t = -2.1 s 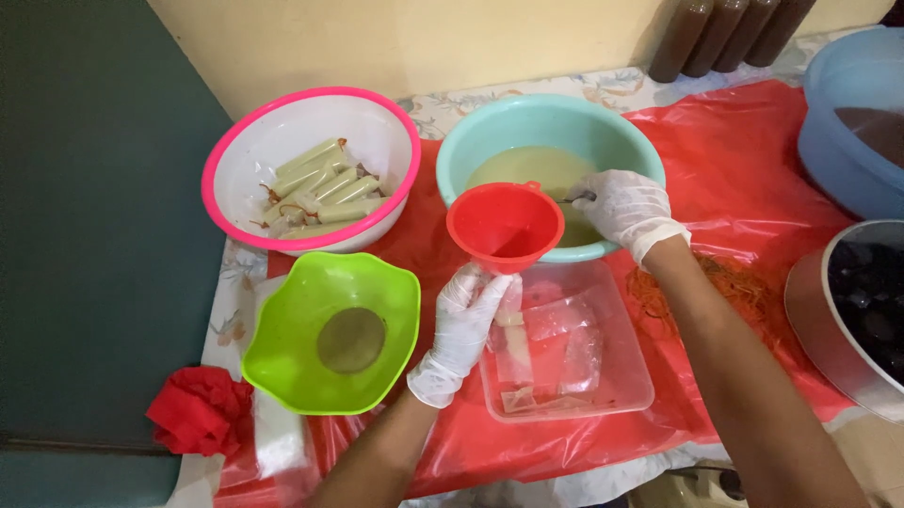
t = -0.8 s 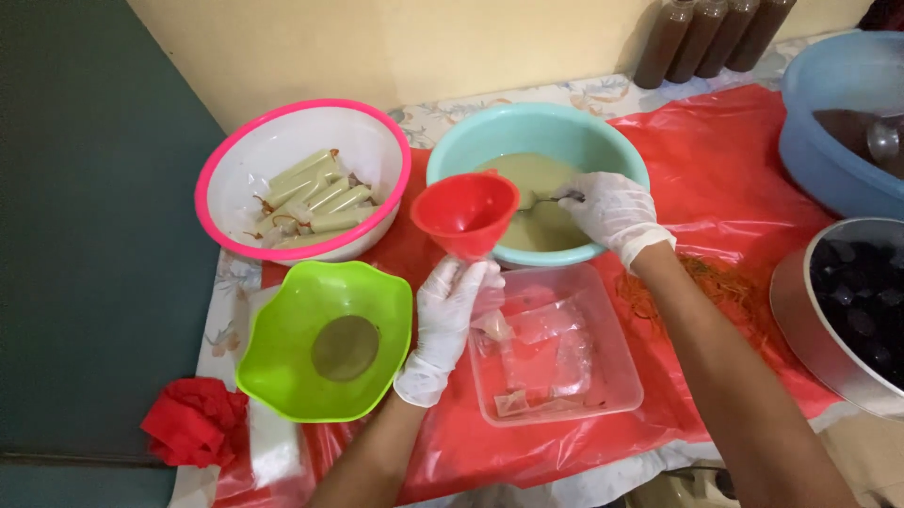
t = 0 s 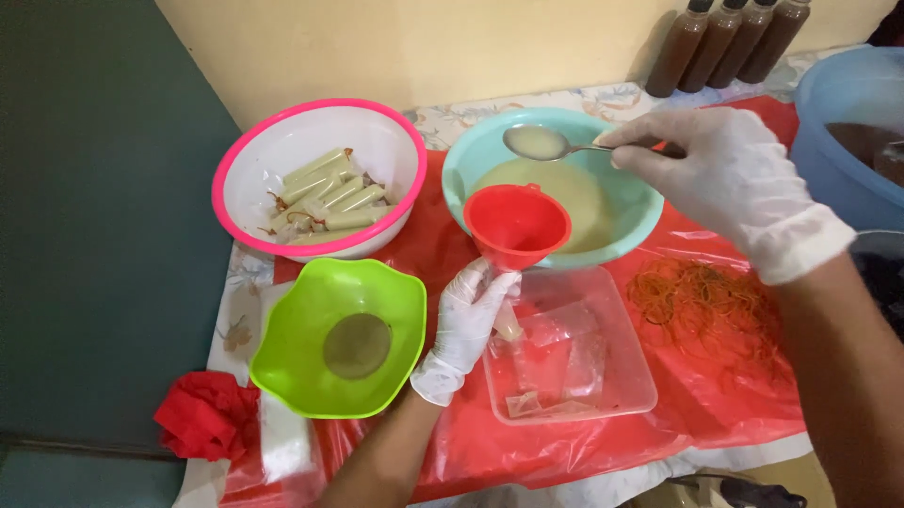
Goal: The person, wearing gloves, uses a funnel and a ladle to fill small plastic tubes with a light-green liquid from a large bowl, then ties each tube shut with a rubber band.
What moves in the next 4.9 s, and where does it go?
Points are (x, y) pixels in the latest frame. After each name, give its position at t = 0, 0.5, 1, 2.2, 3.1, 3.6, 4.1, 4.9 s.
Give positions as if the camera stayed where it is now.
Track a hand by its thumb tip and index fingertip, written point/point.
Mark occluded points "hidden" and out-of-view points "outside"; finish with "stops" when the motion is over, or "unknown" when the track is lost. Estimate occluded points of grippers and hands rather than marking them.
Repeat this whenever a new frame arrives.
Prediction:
red plastic funnel: (517, 224) (510, 223) (506, 221) (491, 212) (511, 221) (510, 220) (508, 219) (494, 211)
metal spoon: (571, 147) (570, 155) (570, 205) (555, 186) (577, 165) (567, 170) (571, 207) (558, 188)
left hand: (513, 273)/(516, 267) (509, 272)/(512, 269) (509, 271)/(501, 250) (497, 267)/(494, 250) (508, 271)/(512, 263) (507, 271)/(508, 259) (509, 271)/(502, 250) (503, 265)/(499, 246)
right hand: (619, 158)/(605, 148) (617, 176)/(603, 156) (567, 213)/(561, 208) (581, 191)/(573, 183) (631, 175)/(612, 160) (596, 178)/(588, 169) (569, 213)/(559, 212) (581, 194)/(575, 187)

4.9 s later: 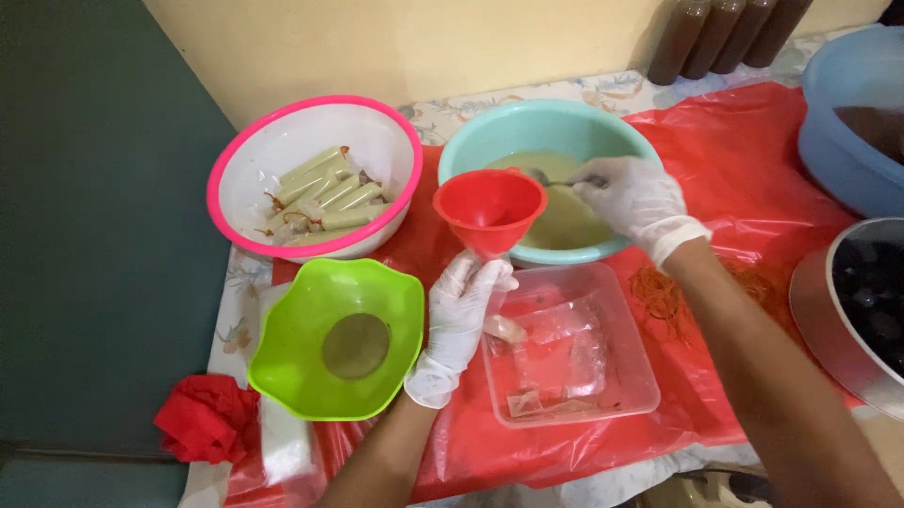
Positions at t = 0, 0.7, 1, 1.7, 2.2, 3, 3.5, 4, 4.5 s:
metal spoon: (557, 183) (569, 150) (551, 176) (566, 204) (564, 207) (563, 193) (574, 139) (553, 151) (567, 198)
right hand: (580, 189)/(574, 182) (623, 155)/(609, 151) (603, 183)/(585, 168) (565, 212)/(557, 207) (563, 213)/(557, 208) (568, 197)/(565, 193) (620, 145)/(604, 141) (608, 169)/(589, 149) (562, 209)/(559, 206)

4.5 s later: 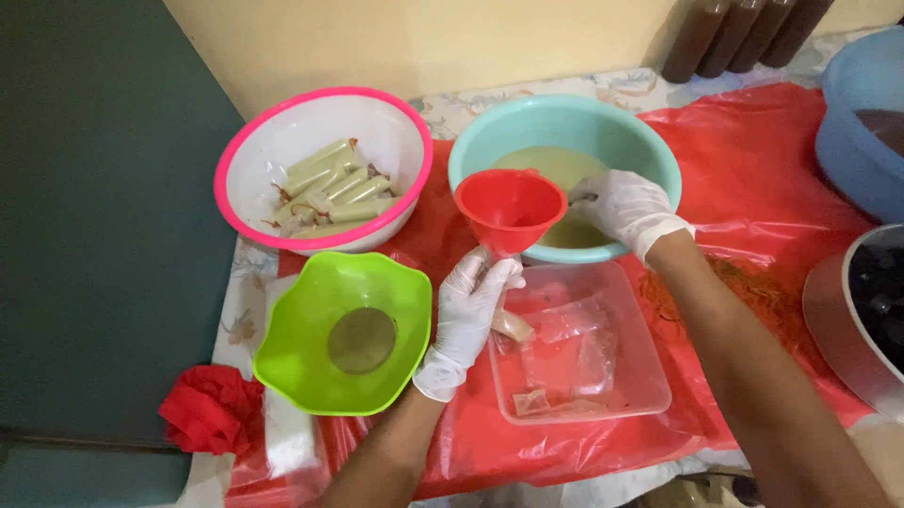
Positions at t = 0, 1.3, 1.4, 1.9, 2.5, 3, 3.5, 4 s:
metal spoon: (579, 198) (574, 164) (581, 152) (577, 164) (562, 184) (581, 203) (582, 202) (570, 150)
right hand: (574, 209)/(570, 206) (603, 171)/(594, 162) (616, 160)/(606, 150) (631, 172)/(615, 162) (586, 190)/(578, 182) (575, 214)/(571, 211) (577, 212)/(570, 208) (605, 157)/(595, 151)

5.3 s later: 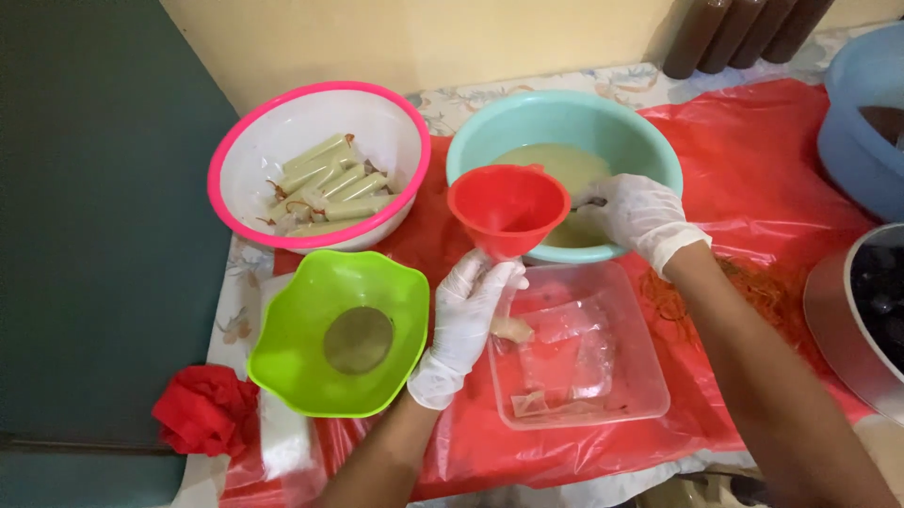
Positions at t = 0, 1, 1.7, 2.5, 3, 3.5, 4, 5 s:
red plastic funnel: (508, 209) (494, 202) (496, 207) (468, 210) (485, 199) (497, 209) (472, 200) (496, 201)
metal spoon: (585, 203) (573, 156) (558, 162) (578, 203) (572, 151) (555, 170) (575, 179) (572, 158)
small clear plastic tube bag: (510, 327) (509, 322) (505, 323) (508, 307) (504, 314) (504, 316) (503, 309) (508, 316)
left hand: (512, 265)/(507, 244) (501, 260)/(502, 243) (500, 260)/(504, 250) (493, 264)/(490, 244) (495, 255)/(500, 247) (500, 258)/(504, 247) (491, 257)/(487, 237) (497, 255)/(503, 245)
right hand: (583, 208)/(575, 202) (609, 167)/(600, 157) (610, 173)/(594, 156) (581, 208)/(574, 205) (616, 158)/(599, 156) (614, 173)/(588, 163) (607, 190)/(596, 177) (615, 163)/(602, 164)

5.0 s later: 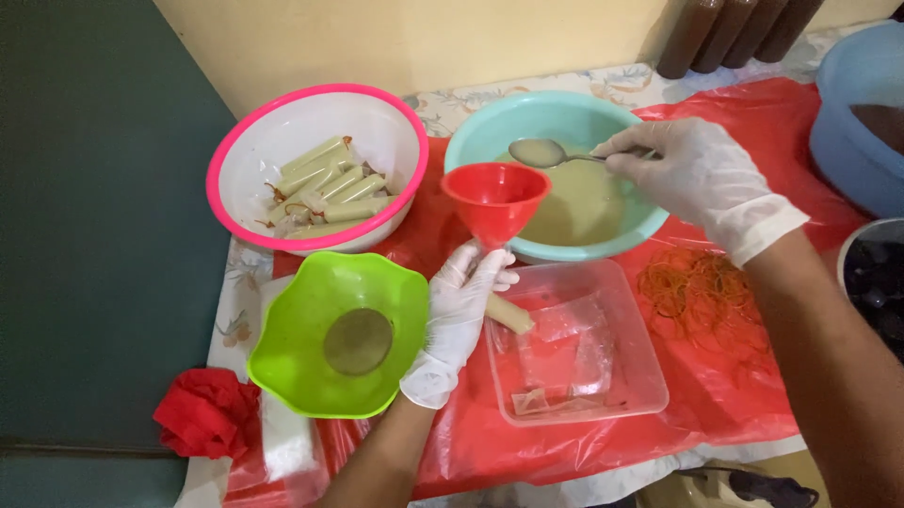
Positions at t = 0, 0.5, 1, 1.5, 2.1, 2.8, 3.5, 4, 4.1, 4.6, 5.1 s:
red plastic funnel: (496, 200) (503, 203) (506, 194) (505, 196) (493, 195) (511, 189) (338, 327) (329, 323) stops
metal spoon: (571, 157) (553, 170) (403, 295) (353, 343) (389, 362) stops
small clear plastic tube bag: (508, 313) (508, 314) (510, 313) (513, 312) (515, 309) (523, 310) (513, 316) (524, 316) (525, 323) (532, 309) (531, 315)
left hand: (497, 253)/(503, 243) (500, 255)/(505, 248) (452, 314)/(448, 310) (502, 251)/(500, 241) (496, 259)/(503, 244) (513, 272)/(510, 249) (518, 292)/(520, 256) (526, 277)/(536, 268) (535, 285)/(545, 274) (528, 278)/(539, 265) (529, 277)/(552, 269)
right hand: (612, 162)/(599, 162) (610, 174)/(588, 162) (434, 292)/(406, 290) (406, 284)/(408, 266) (525, 228)/(507, 196) (543, 233)/(522, 207) (412, 304)/(410, 279) (523, 316)/(518, 260) (521, 308)/(512, 268) (538, 280)/(522, 273) (532, 286)/(520, 280)

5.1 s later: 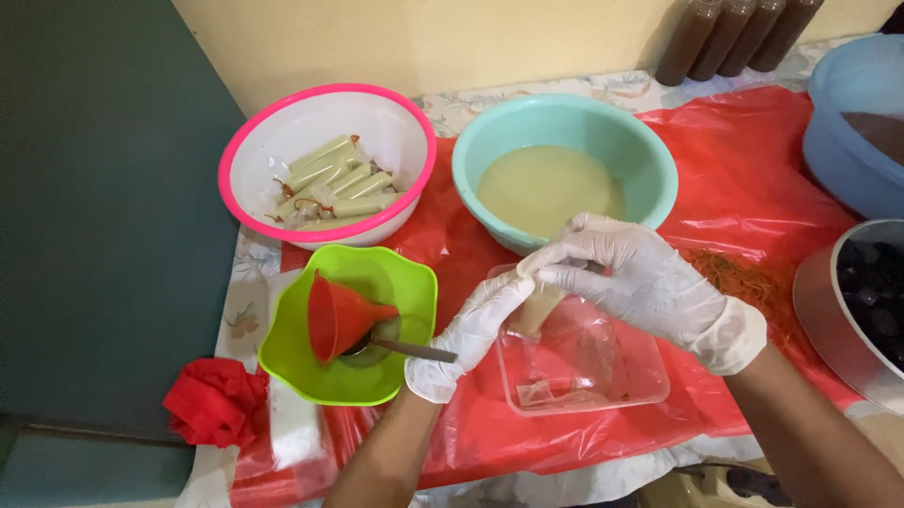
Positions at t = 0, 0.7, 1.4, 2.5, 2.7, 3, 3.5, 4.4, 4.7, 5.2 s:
small clear plastic tube bag: (535, 306) (566, 316) (590, 274) (582, 212) (572, 200) (563, 210) (560, 234) (568, 235) (569, 244) (584, 244)
left hand: (534, 270)/(555, 263) (585, 283)/(574, 271) (572, 231)/(615, 247) (593, 139)/(620, 154) (583, 135)/(609, 145) (564, 136)/(594, 145) (566, 140)/(590, 156) (556, 163)/(581, 159) (561, 170)/(588, 158) (572, 173)/(598, 159)
right hand: (537, 278)/(526, 272) (564, 270)/(554, 267) (630, 311)/(631, 251) (611, 264)/(576, 241) (578, 283)/(588, 217) (564, 290)/(588, 233) (589, 291)/(552, 270) (601, 288)/(582, 273) (594, 280)/(563, 281) (603, 281)/(558, 292)

